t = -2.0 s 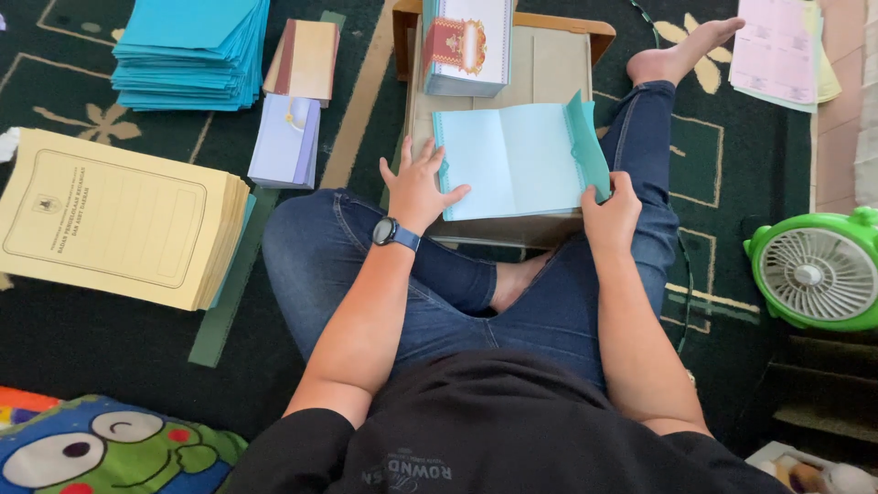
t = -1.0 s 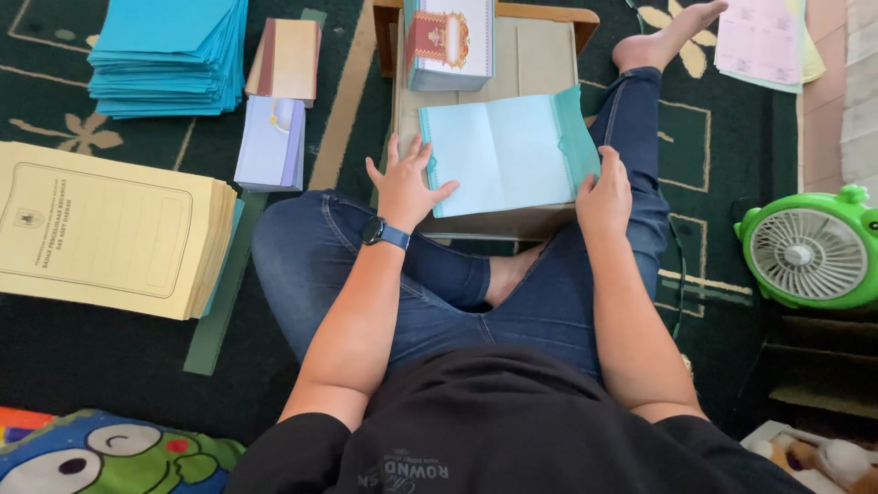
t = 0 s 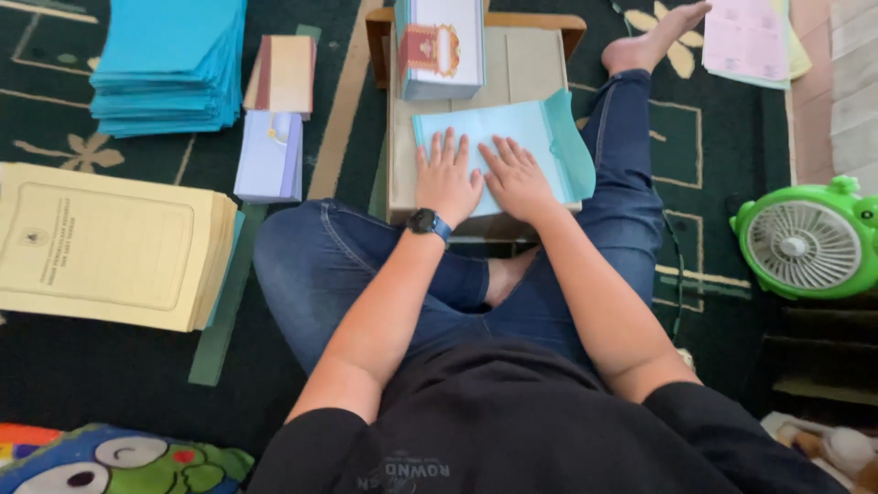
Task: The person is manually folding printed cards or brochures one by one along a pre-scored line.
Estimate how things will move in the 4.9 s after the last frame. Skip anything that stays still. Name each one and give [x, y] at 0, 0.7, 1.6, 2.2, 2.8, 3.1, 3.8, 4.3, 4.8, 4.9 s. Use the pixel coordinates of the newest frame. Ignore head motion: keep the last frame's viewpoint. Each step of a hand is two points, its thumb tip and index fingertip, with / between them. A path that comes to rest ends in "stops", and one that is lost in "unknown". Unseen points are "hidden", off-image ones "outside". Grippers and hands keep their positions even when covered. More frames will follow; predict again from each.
light blue card with ornate red cover: [442, 43] [442, 43] [442, 43] [442, 43] [442, 43] [442, 43] [442, 43] [442, 43] outside outside
left hand: [477, 171]/[465, 137] [497, 181]/[464, 136] [466, 166]/[460, 137] [461, 164]/[458, 134] [467, 162]/[459, 129] [462, 166]/[457, 133] [463, 169]/[458, 135] [436, 178]/[438, 154] [429, 166]/[423, 164] [429, 166]/[424, 165]
right hand: [486, 175]/[480, 147] [520, 157]/[544, 125] [484, 165]/[479, 129] [527, 152]/[552, 121] [517, 116]/[543, 87] [473, 145]/[478, 112] [524, 159]/[549, 132] [486, 167]/[491, 136] [433, 68]/[451, 65] [424, 45]/[450, 57]

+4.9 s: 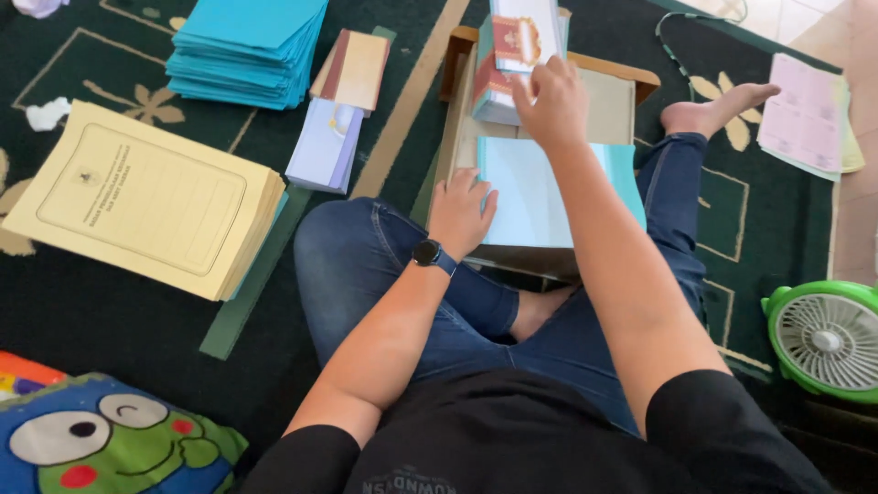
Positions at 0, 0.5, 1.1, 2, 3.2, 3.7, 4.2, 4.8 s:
light blue card with ornate red cover: [525, 33] [529, 39] [556, 69] [506, 144] [548, 189] [546, 224] [565, 255] [558, 172]
left hand: [495, 193]/[489, 191] [494, 193]/[488, 193] [493, 181]/[490, 171] [498, 188]/[493, 166] [545, 210]/[543, 192] [478, 174]/[506, 169] [558, 263]/[569, 216] [513, 198]/[524, 179]
right hand: [517, 78]/[539, 95] [554, 68]/[570, 78] [567, 140]/[571, 149] [575, 224]/[590, 221] [543, 253]/[566, 206] [590, 227]/[576, 221] [578, 222]/[566, 218] [601, 223]/[646, 192]

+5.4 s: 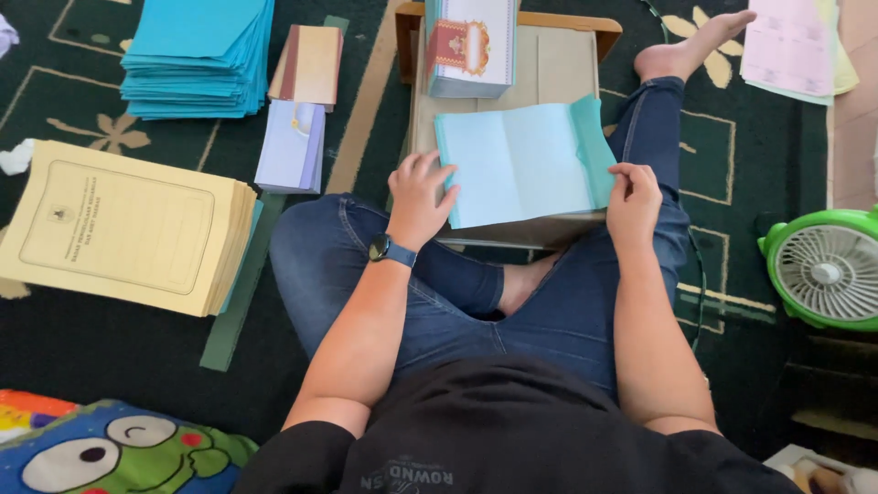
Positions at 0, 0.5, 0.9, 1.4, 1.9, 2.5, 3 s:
left hand: [456, 186]/[455, 171] [482, 219]/[455, 170] [476, 228]/[457, 169] stops
right hand: [624, 175]/[612, 172] [625, 177]/[611, 174] [620, 185]/[612, 176] [616, 188]/[609, 177] [605, 191]/[615, 176] [610, 177]/[612, 182] [615, 178]/[613, 187]

